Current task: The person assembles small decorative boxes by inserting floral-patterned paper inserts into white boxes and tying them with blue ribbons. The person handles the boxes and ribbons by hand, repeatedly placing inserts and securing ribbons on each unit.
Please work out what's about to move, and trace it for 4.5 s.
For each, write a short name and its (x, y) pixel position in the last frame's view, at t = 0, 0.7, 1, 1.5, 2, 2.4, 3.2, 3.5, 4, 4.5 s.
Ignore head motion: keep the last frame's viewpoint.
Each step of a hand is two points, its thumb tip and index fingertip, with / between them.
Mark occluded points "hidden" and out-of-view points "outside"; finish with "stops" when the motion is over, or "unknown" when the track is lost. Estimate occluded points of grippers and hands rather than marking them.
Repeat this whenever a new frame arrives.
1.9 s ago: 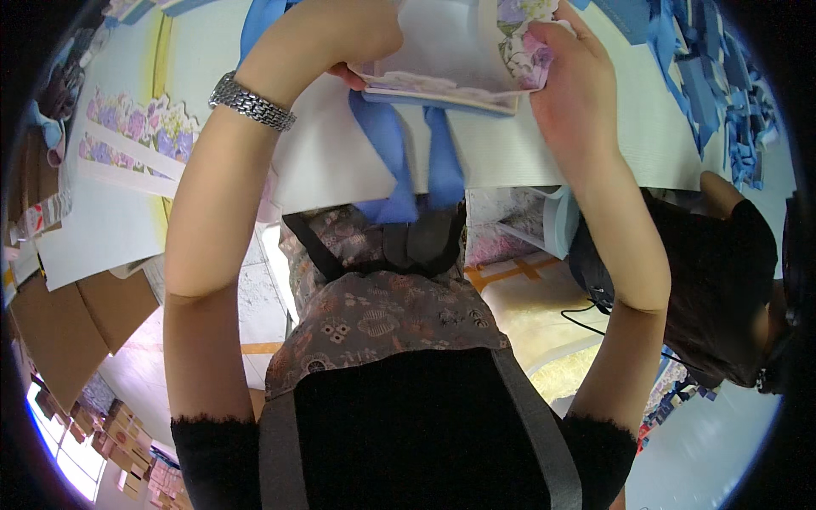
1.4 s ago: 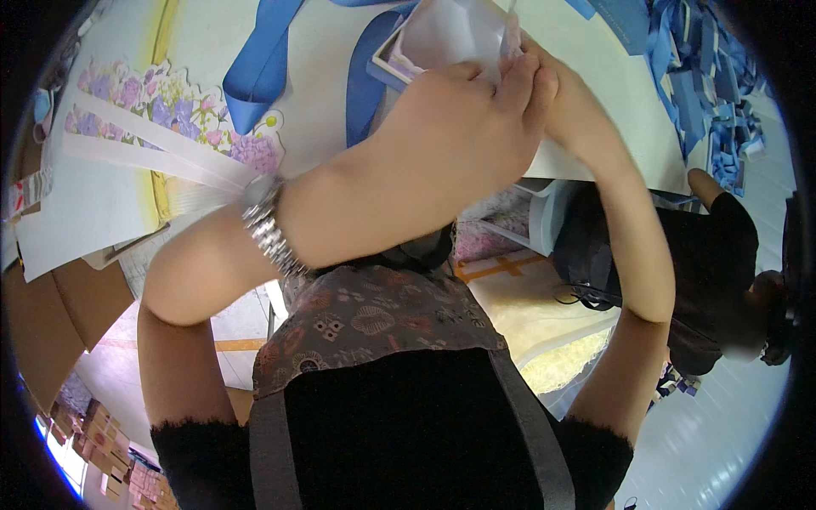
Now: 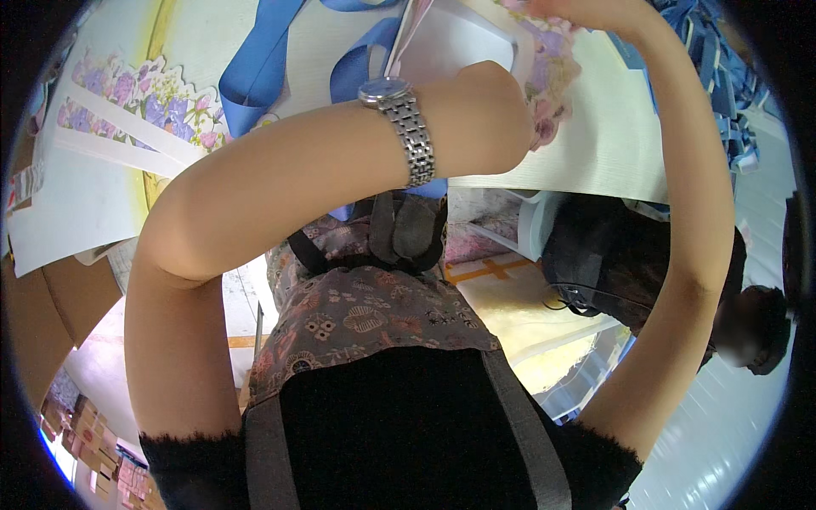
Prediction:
blue and white box with ribbons: (462, 57) (434, 46) (445, 51) (477, 93) (488, 109) (487, 108) (474, 101) (480, 86) outside hidden
floral paper insert: (542, 64) (493, 34) (512, 40) (541, 84) (553, 102) (552, 113) (529, 110) (550, 108) (554, 3) hidden
left hand: (494, 135)/(486, 130) (509, 134)/(500, 129) (508, 157)/(493, 148) (425, 45)/(418, 38) (430, 55)/(426, 49) (437, 60)/(429, 63) (435, 56)/(424, 33) (432, 33)/(428, 15) outside unknown
right hand: (535, 17)/(552, 21) outside outside outside (492, 12)/outside (503, 20)/(481, 12) (507, 49)/(531, 45) (496, 29)/(521, 28) (549, 40)/outside unknown

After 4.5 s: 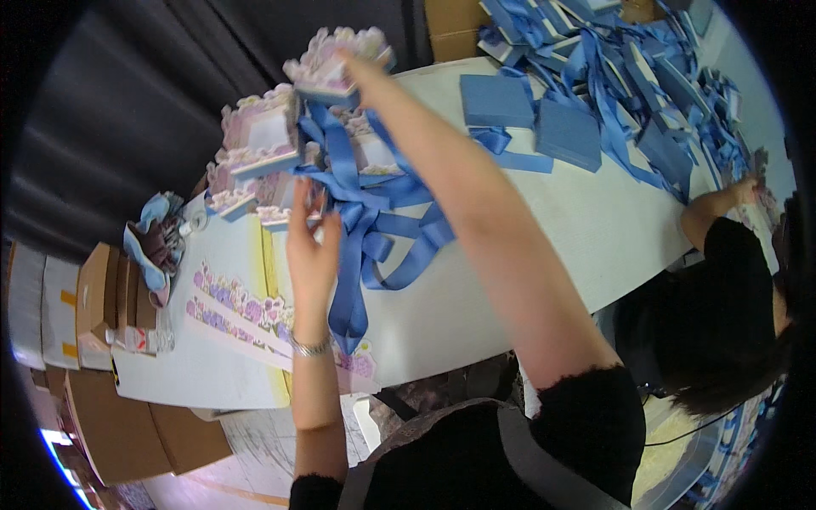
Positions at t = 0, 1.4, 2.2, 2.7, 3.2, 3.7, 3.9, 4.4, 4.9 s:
blue and white box with ribbons: (334, 76) (323, 102) stops
floral paper insert: (338, 54) hidden (317, 88) (317, 88) (317, 88) (317, 88) (317, 88) hidden hidden
blue and white box with ribbons: (497, 99) (430, 241) (444, 283) stops
floral paper insert: (270, 316) (270, 316) (270, 316) (271, 319) (298, 354) (395, 297) (389, 304) (361, 276) (388, 284)
left hand: (331, 216)/(305, 179) (378, 254)/(389, 249) (318, 334)/(285, 318) (296, 364)/(266, 354) (217, 349)/(217, 334) (366, 322)/(335, 283) (322, 294)/(310, 312) (241, 246)/(242, 236) (344, 288)/(329, 283)
right hand: (337, 52)/(358, 65) (487, 251)/(476, 213) (429, 269)/(404, 277) (292, 332)/(284, 291) (352, 366)/(350, 348) (390, 325)/(381, 305) (388, 303)/(421, 282) (413, 302)/(406, 285) (378, 286)/(373, 268)

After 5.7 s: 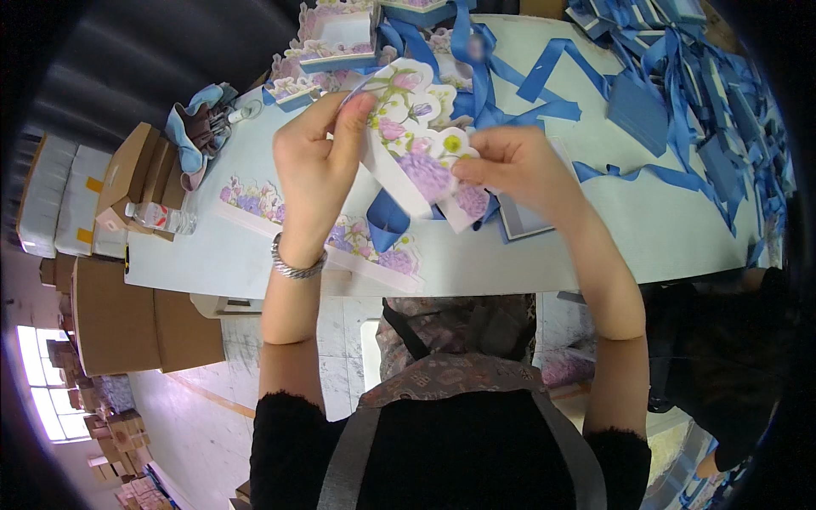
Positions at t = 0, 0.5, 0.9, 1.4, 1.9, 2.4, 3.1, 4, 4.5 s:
blue and white box with ribbons: (525, 214) (525, 214) (525, 214) (525, 214) (525, 214) (511, 216) (476, 238) (479, 234) (491, 236)
floral paper insert: (411, 140) (453, 79) (467, 100) (657, 145) (547, 264) (526, 250) (531, 233) (525, 228) (523, 232)
left hand: (370, 97)/(365, 110) (451, 181)/(453, 95) (444, 157)/(462, 119) (536, 275)/(554, 254) (477, 164)/(463, 149) (460, 193)/(451, 184) (456, 190)/(446, 169) (504, 304)/(507, 298) (504, 308)/(504, 305)
right hand: (454, 165)/(452, 164) (482, 99)/(474, 108) (506, 131)/(477, 144) (668, 111)/(659, 87) (632, 268)/(618, 251) (577, 174)/(561, 156) (544, 242)/(530, 188) (530, 175)/(536, 155) (560, 197)/(565, 195)

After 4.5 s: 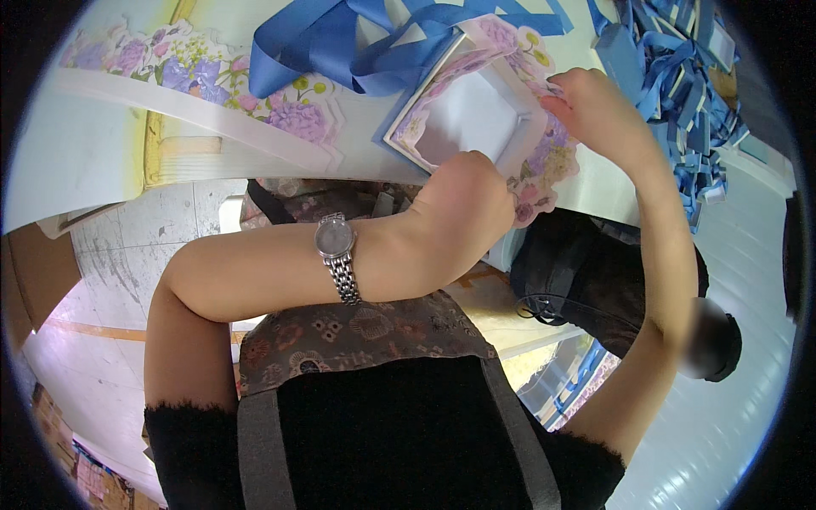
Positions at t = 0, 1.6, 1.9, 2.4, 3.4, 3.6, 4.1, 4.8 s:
blue and white box with ribbons: (462, 115) (496, 163) (491, 165) (493, 137) (566, 8) outside outside outside
floral paper insert: (535, 134) (550, 191) (545, 187) (545, 185) (602, 34) outside outside outside
blue and white box with ribbons: (621, 64) (621, 64) (621, 64) (621, 64) (621, 64) (621, 63) (606, 92) (496, 89)
left hand: (454, 214)/(453, 208) (448, 111)/(440, 111) (447, 101)/(437, 97) (459, 99)/(454, 49) outside outside (579, 101)/(595, 69) (474, 151)/(519, 145)
right hand: (553, 104)/(555, 104) (545, 92)/(529, 87) (499, 76)/(490, 55) (523, 66)/(517, 44) (632, 102)/(651, 102) (595, 81)/(630, 70) (605, 107)/(619, 111) (565, 109)/(557, 85)

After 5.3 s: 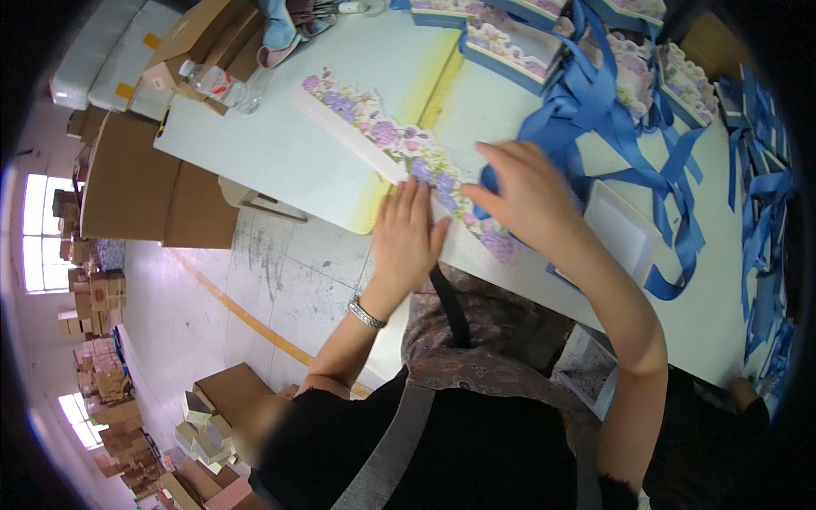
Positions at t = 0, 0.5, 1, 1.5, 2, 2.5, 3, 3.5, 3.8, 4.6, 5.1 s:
floral paper insert: (405, 156) (414, 145) (422, 195) (569, 216) (569, 201) (638, 164) (643, 117) (688, 182) (690, 166) (701, 295) (626, 330)
floral paper insert: hidden (451, 255) (445, 298) (462, 227) stops
left hand: (444, 221)/(422, 183) (363, 182)/(344, 166) (396, 136)/(348, 97) (552, 220)/(537, 71) (482, 6)/(475, 22) (605, 150)/(621, 78) outside (668, 148)/(622, 129) (678, 111)/(680, 72) (593, 434)/(619, 421) (601, 207)/(599, 173)
right hand: (475, 189)/(486, 145) (440, 151)/(448, 145) (457, 188)/(452, 168) (576, 237)/(535, 167) (600, 234)/(601, 214) (631, 195)/(613, 172) (625, 206)/(615, 183) (663, 195)/(659, 173) (686, 175)/(676, 163) (683, 270)/(677, 237) (688, 328)/(686, 317)

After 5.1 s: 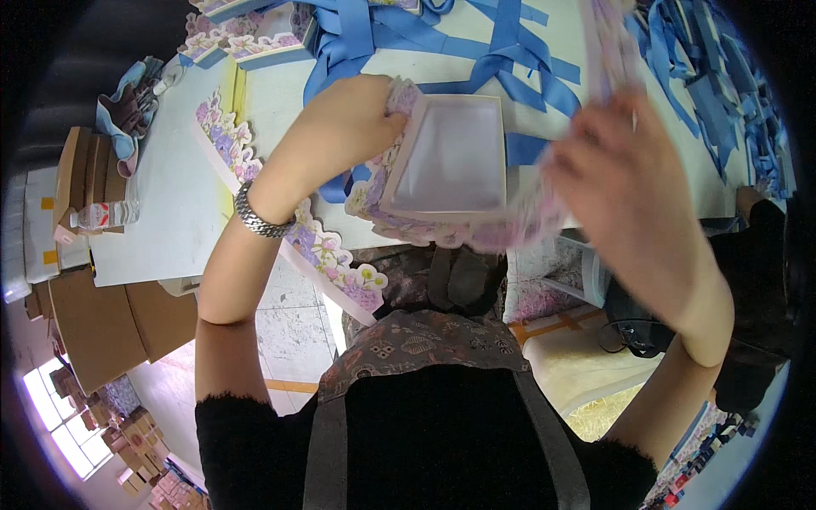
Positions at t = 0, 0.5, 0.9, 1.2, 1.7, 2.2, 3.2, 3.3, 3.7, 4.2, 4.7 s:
blue and white box with ribbons: (446, 156) (411, 175) (416, 178) (424, 171) (437, 171) (438, 165) (443, 169) (444, 166) (567, 36) outside outside
floral paper insert: (472, 232) (488, 202) (487, 219) (490, 171) (501, 154) (490, 158) (511, 193) (505, 182) (629, 78) outside outside
blue and white box with ribbons: hidden hidden hidden hidden hidden hidden hidden hidden (728, 128) (713, 117) (633, 51)
left hand: (398, 117)/(387, 86) (374, 141)/(343, 78) (445, 256)/(446, 251) (453, 263)/(450, 257) (473, 263)/(470, 259) (467, 257)/(465, 251) (477, 248)/(474, 244) (469, 240)/(468, 238) (530, 120)/(543, 117) (550, 34)/(578, 20) (605, 83)/(578, 36)
right hand: (580, 183)/(569, 171) (498, 174)/(496, 171) (499, 193)/(502, 195) (460, 82)/(453, 38) (499, 118)/(507, 111) (460, 99)/(438, 71) (422, 111)/(415, 98) (423, 111)/(407, 87) (657, 74)/(664, 69) (686, 125)/(711, 120) (708, 131)/(715, 134)

